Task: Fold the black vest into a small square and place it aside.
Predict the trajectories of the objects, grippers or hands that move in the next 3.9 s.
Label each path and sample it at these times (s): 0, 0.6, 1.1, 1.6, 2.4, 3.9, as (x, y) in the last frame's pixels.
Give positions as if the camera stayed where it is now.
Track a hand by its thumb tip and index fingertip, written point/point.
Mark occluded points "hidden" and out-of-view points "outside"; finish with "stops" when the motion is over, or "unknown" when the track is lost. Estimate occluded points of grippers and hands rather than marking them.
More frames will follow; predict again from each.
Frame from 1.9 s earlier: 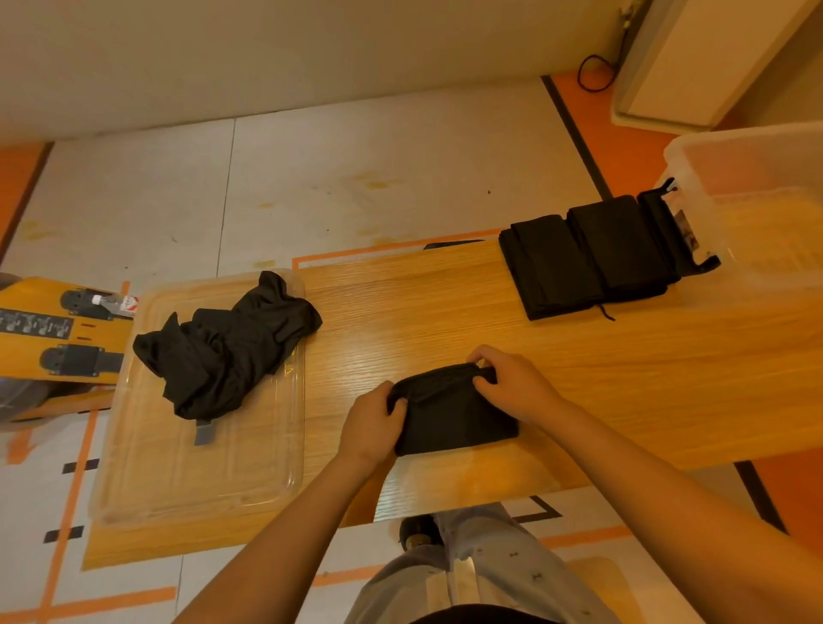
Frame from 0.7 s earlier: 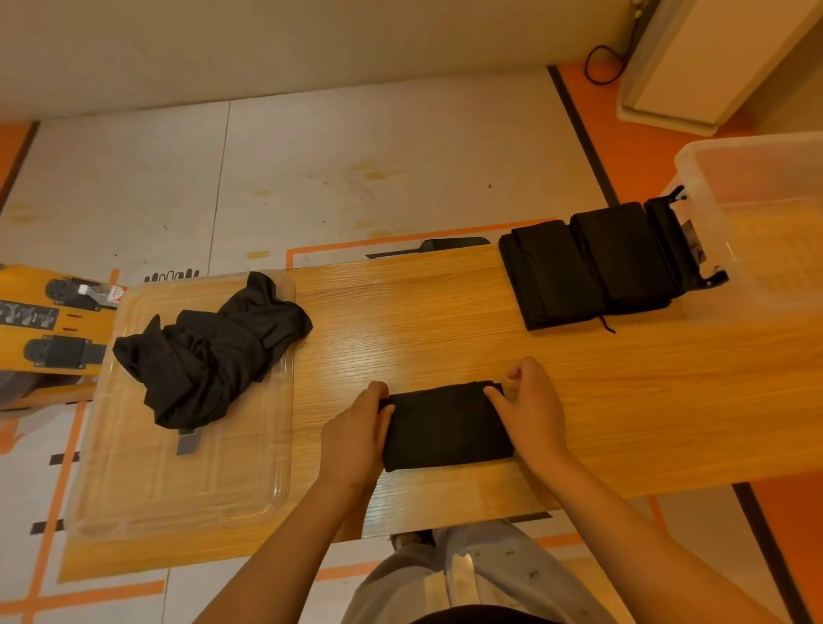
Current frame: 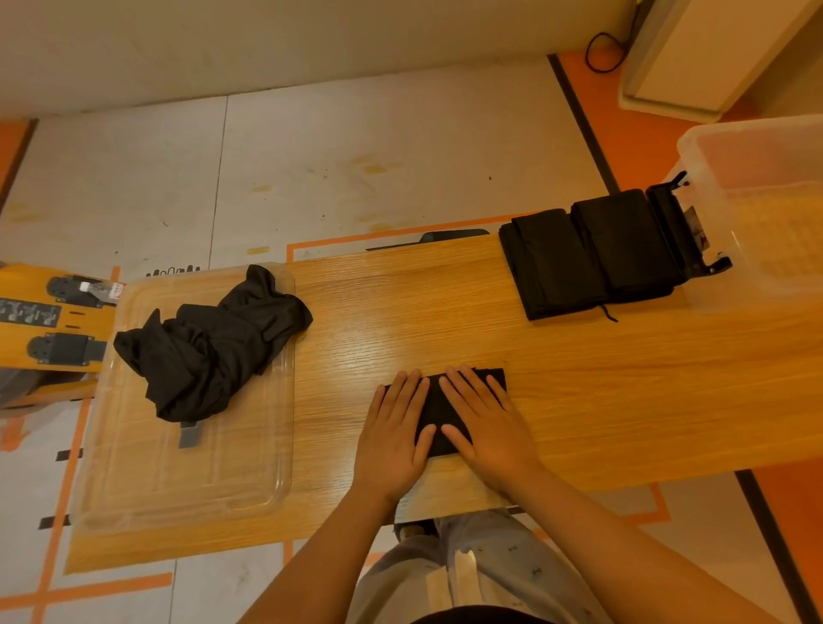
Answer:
folded black vest: (440, 413) (438, 416) (440, 396) (471, 379) (466, 401) (528, 278)
left hand: (432, 419)/(424, 381) (411, 417)/(413, 374) (415, 411)/(413, 396) (442, 425)/(446, 397) (460, 368)/(451, 330) (540, 209)/(537, 199)
right hand: (445, 421)/(447, 382) (452, 400)/(447, 363) (472, 406)/(471, 387) (520, 468)/(509, 431) (501, 374)/(501, 340) (593, 279)/(615, 280)

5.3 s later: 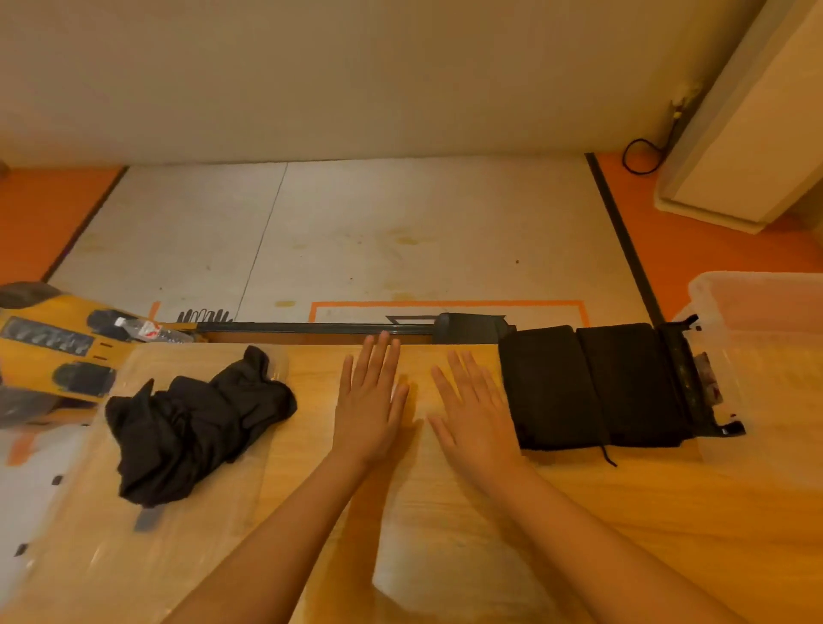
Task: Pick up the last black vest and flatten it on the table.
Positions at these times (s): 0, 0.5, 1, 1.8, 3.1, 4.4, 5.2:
black V-neck vest: (195, 426) (210, 423) (195, 432) (476, 347) (376, 112) (305, 259) (403, 308)
left hand: (403, 379)/(393, 340) (171, 455)/(128, 414) (117, 421)/(137, 430) (356, 14)/(387, 84) outside outside (169, 12)/(100, 10)
right hand: (423, 403)/(435, 361) (211, 449)/(212, 391) (98, 446)/(131, 419) (553, 211)/(561, 186) outside (302, 8)/(328, 39) (462, 42)/(447, 132)

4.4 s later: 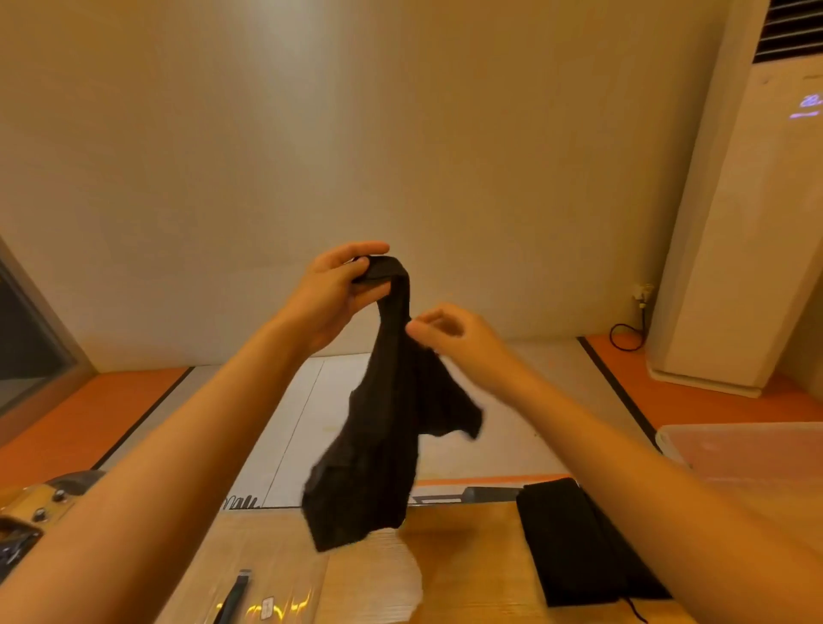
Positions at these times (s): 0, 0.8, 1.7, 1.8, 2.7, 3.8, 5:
black V-neck vest: (383, 418) (441, 453) (472, 475) (458, 467) (389, 431) (459, 472) (448, 487)
left hand: (364, 263)/(388, 251) (356, 323)/(317, 316) (350, 314)/(372, 326) (343, 305)/(363, 314) (379, 264)/(376, 241) (457, 408)/(450, 394) (327, 404)/(342, 395)
right hand: (406, 324)/(409, 326) (460, 327)/(458, 353) (514, 330)/(512, 359) (510, 313)/(495, 337) (446, 298)/(437, 334) (456, 272)/(457, 292) (532, 324)/(553, 317)

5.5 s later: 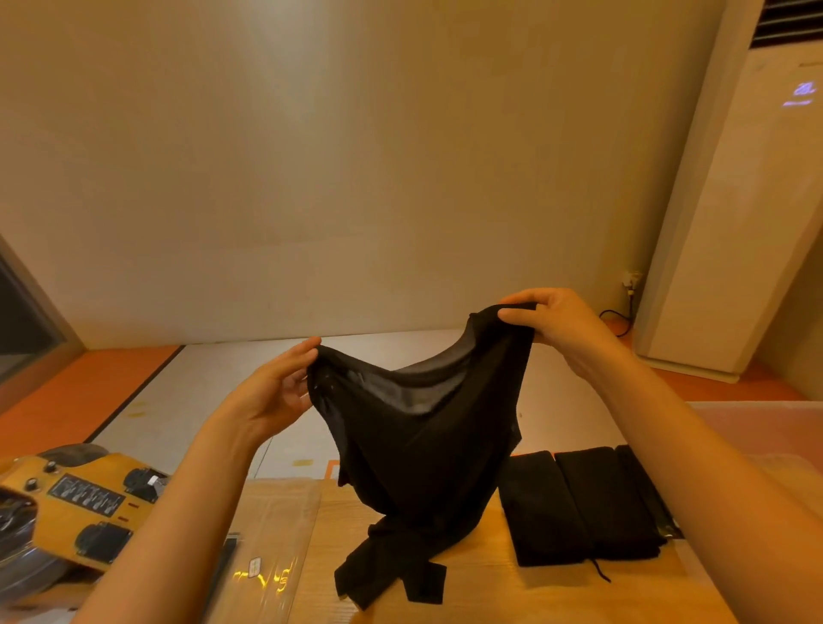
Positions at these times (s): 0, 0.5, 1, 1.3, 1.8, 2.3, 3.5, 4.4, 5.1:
black V-neck vest: (424, 453) (434, 435) (478, 404) (465, 406) (402, 451) (322, 465) (387, 534) (409, 604) (411, 616)
left hand: (320, 357)/(327, 341) (319, 280)/(316, 279) (280, 163)/(279, 181) (230, 110)/(259, 158) (234, 137)/(253, 173) (132, 102)/(165, 121) (298, 313)/(303, 328) outside outside
right hand: (499, 309)/(495, 301) (539, 258)/(545, 263) (581, 96)/(579, 111) (594, 53)/(586, 69) (541, 107)/(531, 143) (503, 71)/(499, 110) (474, 282)/(476, 303) outside outside

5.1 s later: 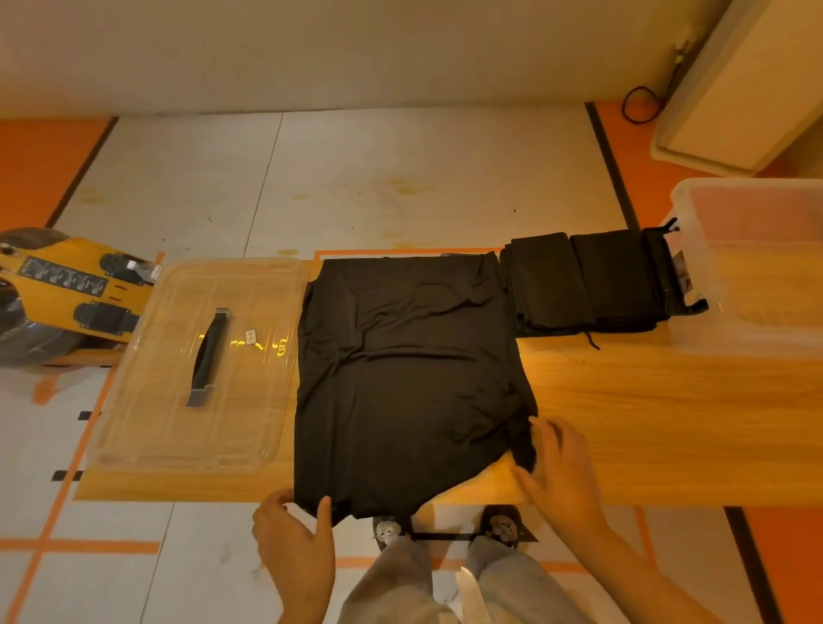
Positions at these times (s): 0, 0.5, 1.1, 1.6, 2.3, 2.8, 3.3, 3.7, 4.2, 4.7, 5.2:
black V-neck vest: (409, 376) (411, 378) (414, 350) (415, 324) outside (277, 12) (312, 322) (380, 472) (417, 561) (406, 417) (395, 395)
left hand: (327, 501)/(294, 495) (308, 487)/(299, 488) (281, 426)/(285, 422) (227, 318)/(229, 317) outside outside (20, 316)/(33, 302) (44, 510)/(71, 490) (129, 532)/(154, 512) (216, 321)/(226, 332) (333, 387)/(314, 351)
right hand: (512, 479)/(529, 430) (556, 420)/(549, 419) (581, 394)/(576, 378) (577, 265)/(585, 271) outside outside (620, 262)/(589, 247) (696, 451)/(664, 451) (764, 582)/(643, 455) (565, 284)/(559, 282) (461, 373)/(467, 343)

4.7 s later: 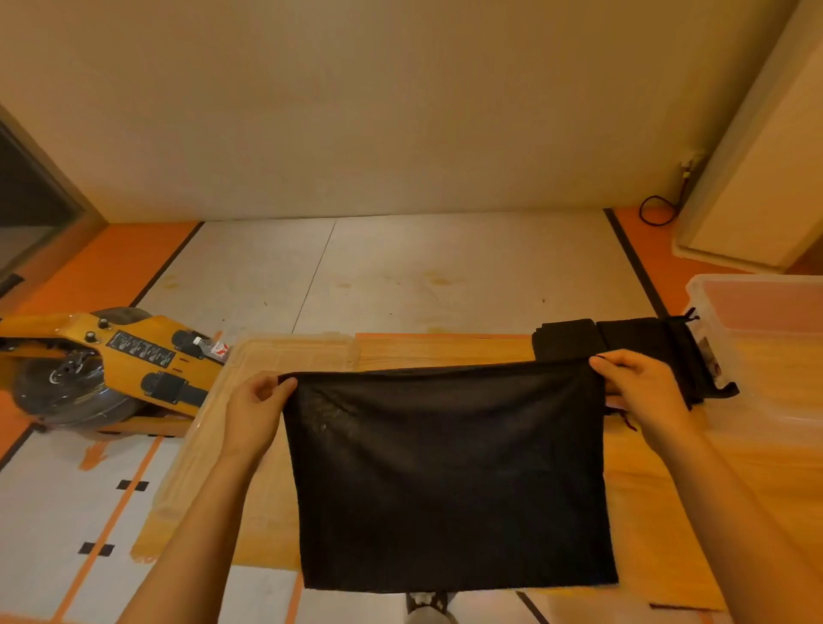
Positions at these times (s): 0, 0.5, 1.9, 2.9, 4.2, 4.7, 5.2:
black V-neck vest: (450, 476) (436, 461) (450, 457) (299, 302) (449, 449) (446, 462) (453, 444)
left hand: (293, 379)/(300, 389) (380, 449)/(364, 415) (289, 424)/(303, 418) (200, 121)/(202, 120) (390, 608)/(394, 517) (342, 599)/(377, 537) (358, 525)/(369, 508)
right hand: (591, 359)/(586, 358) (499, 443)/(504, 415) (598, 434)/(577, 419) (414, 295)/(399, 302) (564, 553)/(553, 551) (569, 571)/(548, 555) (574, 525)/(577, 526)

